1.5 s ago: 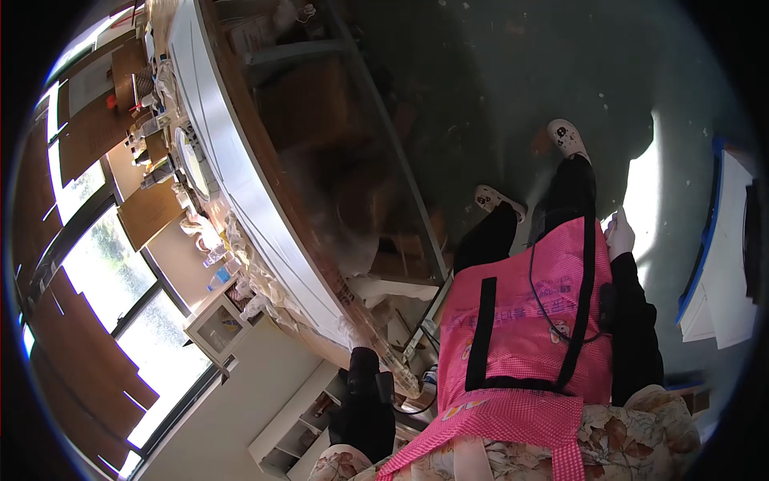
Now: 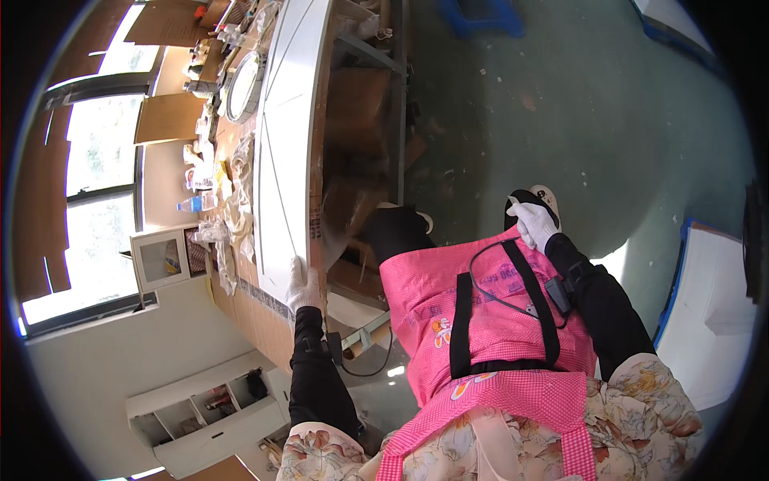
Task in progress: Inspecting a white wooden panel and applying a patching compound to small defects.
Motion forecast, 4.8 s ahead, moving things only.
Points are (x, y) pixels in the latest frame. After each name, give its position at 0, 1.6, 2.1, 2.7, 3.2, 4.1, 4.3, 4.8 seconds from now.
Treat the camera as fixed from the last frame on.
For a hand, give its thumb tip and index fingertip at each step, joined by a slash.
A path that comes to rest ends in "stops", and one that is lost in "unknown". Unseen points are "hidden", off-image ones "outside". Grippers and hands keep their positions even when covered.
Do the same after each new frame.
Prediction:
white wooden panel: (286, 132) (292, 215) (299, 244) (291, 256) (313, 207) (333, 234) (331, 232) (332, 226)
small metal scraper blade: (513, 201) (330, 159) (327, 199) (330, 288) (321, 178) (344, 175) (343, 178) (352, 153)
left hand: (312, 270)/(293, 260) (357, 326)/(331, 308) (361, 338)/(317, 346) (354, 336)/(317, 346) (334, 361)/(322, 366) (362, 402)/(369, 395) (360, 399)/(369, 393) (354, 398)/(363, 391)
right hand: (515, 206)/(513, 217) (343, 166)/(337, 155) (342, 210)/(327, 204) (350, 290)/(327, 292) (333, 185)/(317, 180) (352, 175)/(345, 166) (353, 182)/(344, 172) (361, 162)/(363, 155)

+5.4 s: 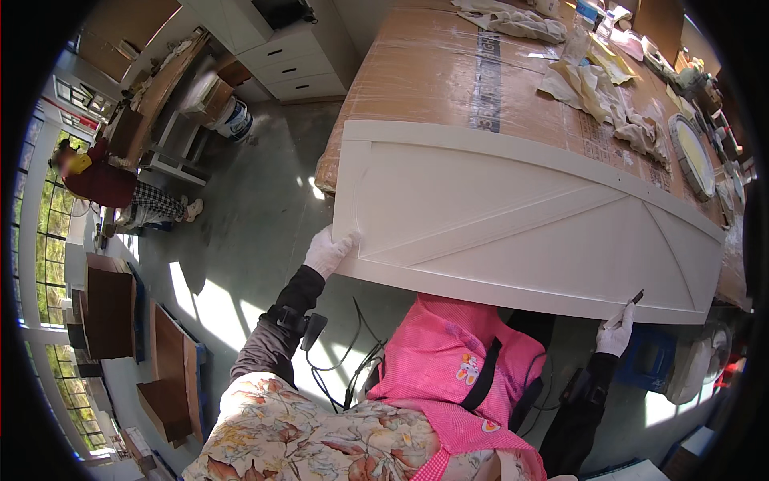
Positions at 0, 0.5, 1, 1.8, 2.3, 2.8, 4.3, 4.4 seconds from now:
white wooden panel: (571, 234) (517, 233) (521, 277) (564, 144) (542, 193) (541, 207) (523, 206) (525, 205)
small metal scraper blade: (637, 297) (595, 311) (568, 332) (561, 311) (644, 332) (658, 280) (531, 256) (508, 252)
left hand: (361, 232)/(353, 228) (390, 188)/(372, 163) (540, 229)/(521, 194) (469, 140)/(458, 122) (429, 245)/(467, 203) (430, 241)/(469, 202) (446, 246)/(473, 202) (445, 245)/(473, 203)
right hand: (635, 310)/(632, 300) (578, 328)/(582, 316) (565, 341)/(560, 327) (569, 325)/(553, 322) (639, 342)/(636, 339) (651, 294)/(655, 286) (534, 286)/(542, 257) (525, 286)/(531, 258)

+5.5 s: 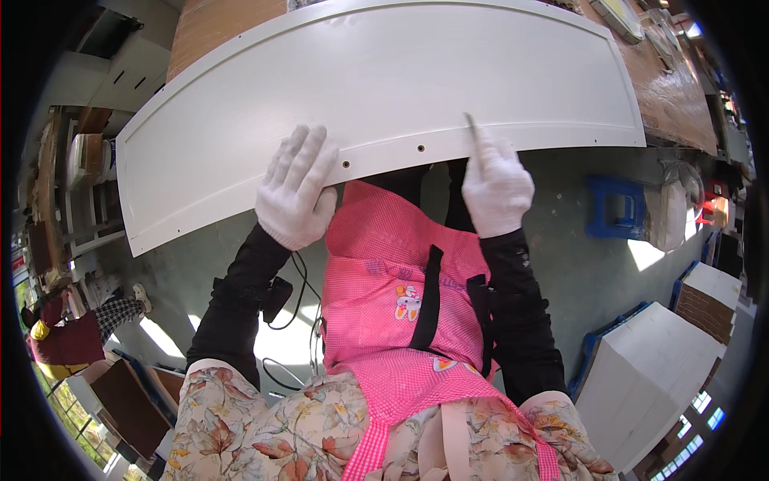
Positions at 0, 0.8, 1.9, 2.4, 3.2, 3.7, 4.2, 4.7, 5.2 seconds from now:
white wooden panel: (402, 82) (397, 100) stops
small metal scraper blade: (470, 121) (584, 197) (545, 245) (579, 235) hidden hidden hidden (538, 13) (522, 3)
left hand: (310, 193)/(324, 152) (354, 263)/(353, 276) (471, 156)/(456, 163) (436, 180)/(422, 186) (332, 263)/(326, 301) (379, 223)/(339, 228) (347, 187)/(323, 172) (300, 218)/(291, 202) (233, 253)/(236, 256)
right hand: (479, 156)/(478, 123) (586, 207)/(585, 204) (548, 240)/(545, 240) (569, 236)/(565, 237) (580, 194)/(576, 184) (557, 218)/(552, 207) (554, 220)/(552, 221) (550, 25)/(551, 23) (500, 15)/outside

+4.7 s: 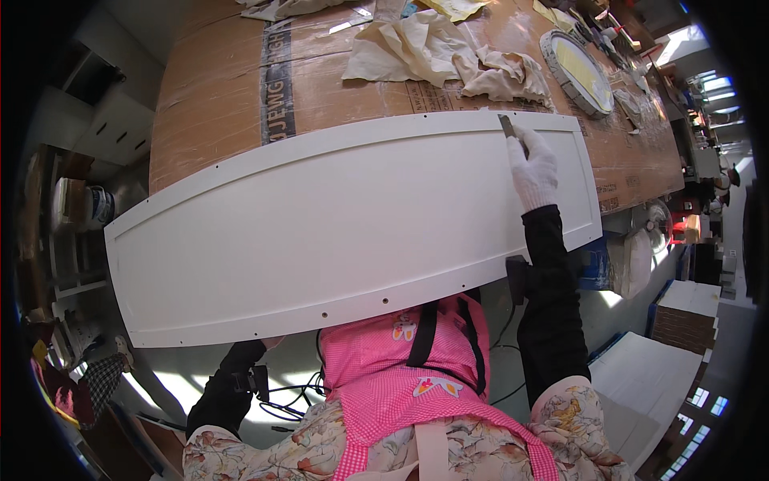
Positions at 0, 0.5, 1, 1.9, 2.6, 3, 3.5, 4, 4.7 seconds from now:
white wooden panel: (367, 216) (367, 216) (360, 214) (406, 208) (433, 215) (440, 215) (452, 215) (461, 212) (464, 212)
small metal scraper blade: (507, 126) (492, 113) (514, 109) (481, 111) (558, 122) (568, 120) (584, 125) (569, 121) (572, 123)
left hand: (283, 315)/(273, 297) (223, 343)/(224, 342) (170, 337)/(168, 345) (246, 82)/(252, 56) (475, 137)/(473, 108) (474, 140)/(476, 109) stops
right hand: (517, 142)/(519, 135) (469, 130)/(474, 108) (503, 126)/(508, 113) (502, 133)/(499, 112) (548, 140)/(553, 125) (574, 134)/(575, 124) (582, 129)/(578, 122) (582, 125)/(574, 120) (578, 133)/(575, 125)

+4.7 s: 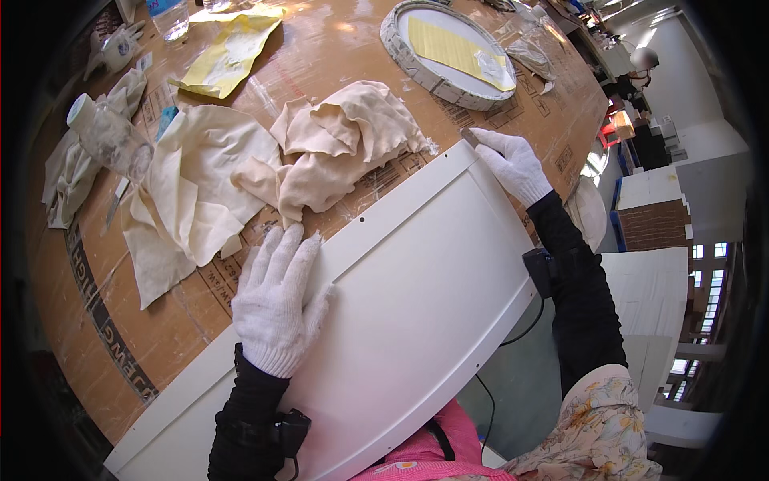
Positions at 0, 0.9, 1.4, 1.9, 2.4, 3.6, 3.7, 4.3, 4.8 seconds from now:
white wooden panel: (367, 327) (354, 331) (346, 328) (350, 330) (348, 329) (353, 348) stops
small metal scraper blade: (469, 137) (464, 147) (511, 181) (528, 221) (543, 253) (534, 265) (534, 267) (532, 258) (531, 257)
left hand: (323, 288)/(313, 237) (320, 287)/(310, 237) (318, 286)/(307, 237) (310, 277)/(299, 231) (306, 273)/(298, 230) (314, 268)/(301, 226) stops
right hand: (482, 150)/(475, 135) (476, 158)/(477, 139) (510, 187)/(509, 178) (525, 234)/(528, 225) (538, 266)/(539, 256) (546, 271)/(536, 259) (547, 273)/(537, 261) (547, 268)/(536, 256) (546, 267)/(535, 252)

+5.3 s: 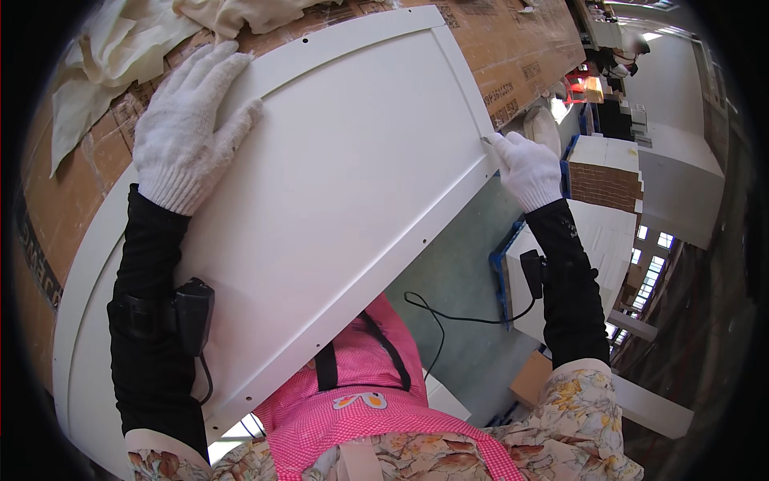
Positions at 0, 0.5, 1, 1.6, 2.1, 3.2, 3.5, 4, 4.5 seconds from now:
white wooden panel: (276, 226) (275, 226) (268, 234) (269, 233) (271, 240) (259, 233) (241, 244) (206, 269) (195, 248)
small metal scraper blade: (485, 139) (488, 149) (454, 55) (451, 63) (475, 119) (417, 34) (341, 14) (305, 23) hidden
left hand: (243, 101)/(234, 53) (244, 102)/(234, 55) (244, 108)/(236, 59) (247, 107)/(237, 59) (244, 107)/(236, 59) (254, 104)/(243, 57) (225, 72)/(220, 39) (126, 80)/(135, 42) unknown
right hand: (506, 153)/(493, 137) (507, 159)/(495, 142) (475, 69)/(465, 54) (469, 77)/(460, 60) (491, 134)/(484, 117) (410, 52)/(415, 35) (352, 40)/(352, 20) (319, 46)/(322, 25) (126, 218)/(113, 204)

